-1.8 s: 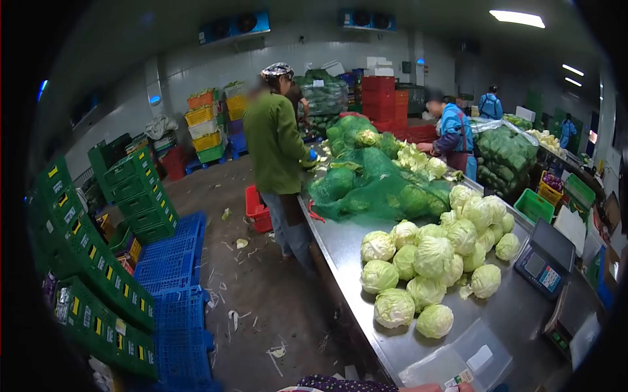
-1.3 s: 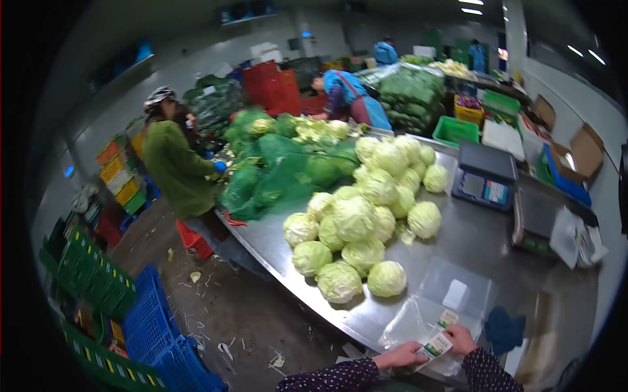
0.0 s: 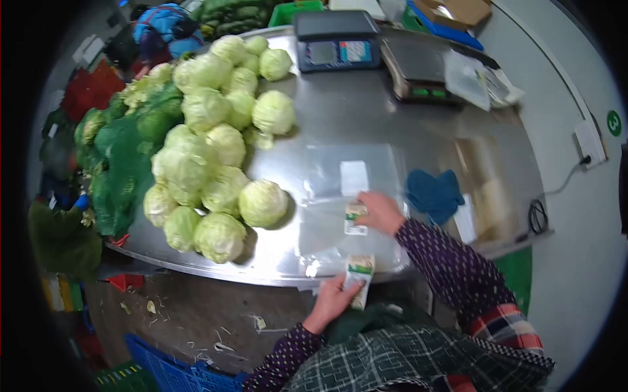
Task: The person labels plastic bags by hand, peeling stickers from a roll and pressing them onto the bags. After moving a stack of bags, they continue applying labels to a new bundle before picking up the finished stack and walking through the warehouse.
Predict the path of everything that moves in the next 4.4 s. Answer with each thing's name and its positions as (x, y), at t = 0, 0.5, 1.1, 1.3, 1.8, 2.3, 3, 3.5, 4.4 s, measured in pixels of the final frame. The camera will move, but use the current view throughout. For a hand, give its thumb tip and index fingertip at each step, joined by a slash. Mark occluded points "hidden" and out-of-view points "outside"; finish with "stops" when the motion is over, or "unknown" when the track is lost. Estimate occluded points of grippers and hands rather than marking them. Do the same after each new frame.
strip of sticker labels: (359, 279) (357, 270) (359, 270) (355, 285) (346, 269) (368, 277) (350, 262) (358, 276) (354, 254)
green and white sticker: (356, 219) (353, 175) (353, 175) (353, 175) (353, 175) (353, 175) hidden hidden hidden
green and white sticker: hidden hidden hidden hidden (356, 215) (353, 217) (352, 173) (352, 173) hidden
green and white sticker: hidden hidden hidden hidden hidden hidden (353, 245) (353, 212) (354, 175)
left hand: (360, 284)/(359, 277) (364, 271)/(362, 263) (357, 261)/(354, 258) (358, 279)/(353, 277) (349, 275)/(347, 274) (366, 288)/(366, 278) (351, 252)/(348, 245) (357, 284)/(356, 277) (357, 262)/(356, 255)
right hand: (357, 227)/(361, 206) (360, 227)/(363, 227) (359, 249)/(359, 244) (362, 204)/(362, 198) (355, 204)/(357, 198) (356, 242)/(357, 228) (354, 248)/(353, 242) (355, 226)/(359, 203) (377, 162)/(375, 161)

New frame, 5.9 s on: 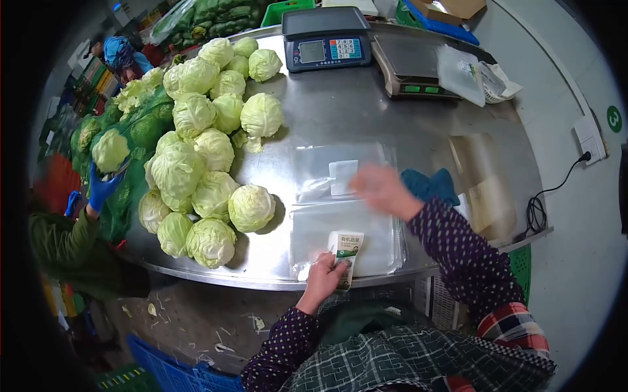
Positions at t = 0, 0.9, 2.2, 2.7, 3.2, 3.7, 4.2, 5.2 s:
strip of sticker labels: (344, 257) (339, 274) (340, 271) (358, 275) (352, 252) (340, 255) (354, 277) (340, 264)
green and white sticker: hidden (344, 218) (341, 178) (341, 178) (341, 178) hidden hidden hidden
green and white sticker: hidden hidden (341, 219) (342, 222) (340, 178) (340, 178) (340, 178) hidden
green and white sticker: hidden hidden hidden hidden hidden hidden (350, 214) (343, 177)
left hand: (346, 265)/(344, 258) (343, 285)/(343, 277) (344, 277)/(342, 275) (356, 285)/(353, 280) (350, 263)/(346, 258) (346, 259)/(341, 250) (355, 284)/(355, 279) (343, 267)/(343, 257)
right hand: (349, 211)/(352, 202) (348, 245)/(348, 226) (343, 213)/(347, 204) (349, 243)/(353, 235) (356, 233)/(358, 231) (348, 247)/(347, 241) (346, 210)/(349, 198) (348, 241)/(347, 234)

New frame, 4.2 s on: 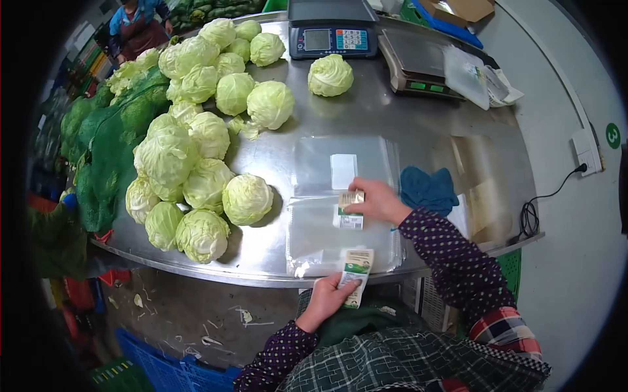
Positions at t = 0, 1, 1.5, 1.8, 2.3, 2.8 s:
strip of sticker labels: (355, 275) (340, 261) (340, 270) (348, 264) (357, 267) (349, 250)
green and white sticker: (351, 210) (345, 171) (345, 171) (345, 171) (345, 171) hidden
green and white sticker: hidden (344, 242) (346, 212) (347, 216) stops
left hand: (356, 282)/(355, 277) (343, 265)/(343, 255) (345, 281)/(343, 277) (346, 281)/(340, 273) (363, 283)/(355, 278) (351, 260)/(345, 257)
right hand: (349, 205)/(352, 193) (351, 238)/(349, 231) (346, 210)/(347, 197) (350, 239)/(349, 217) (351, 240)/(353, 234) (358, 231)/(356, 226)

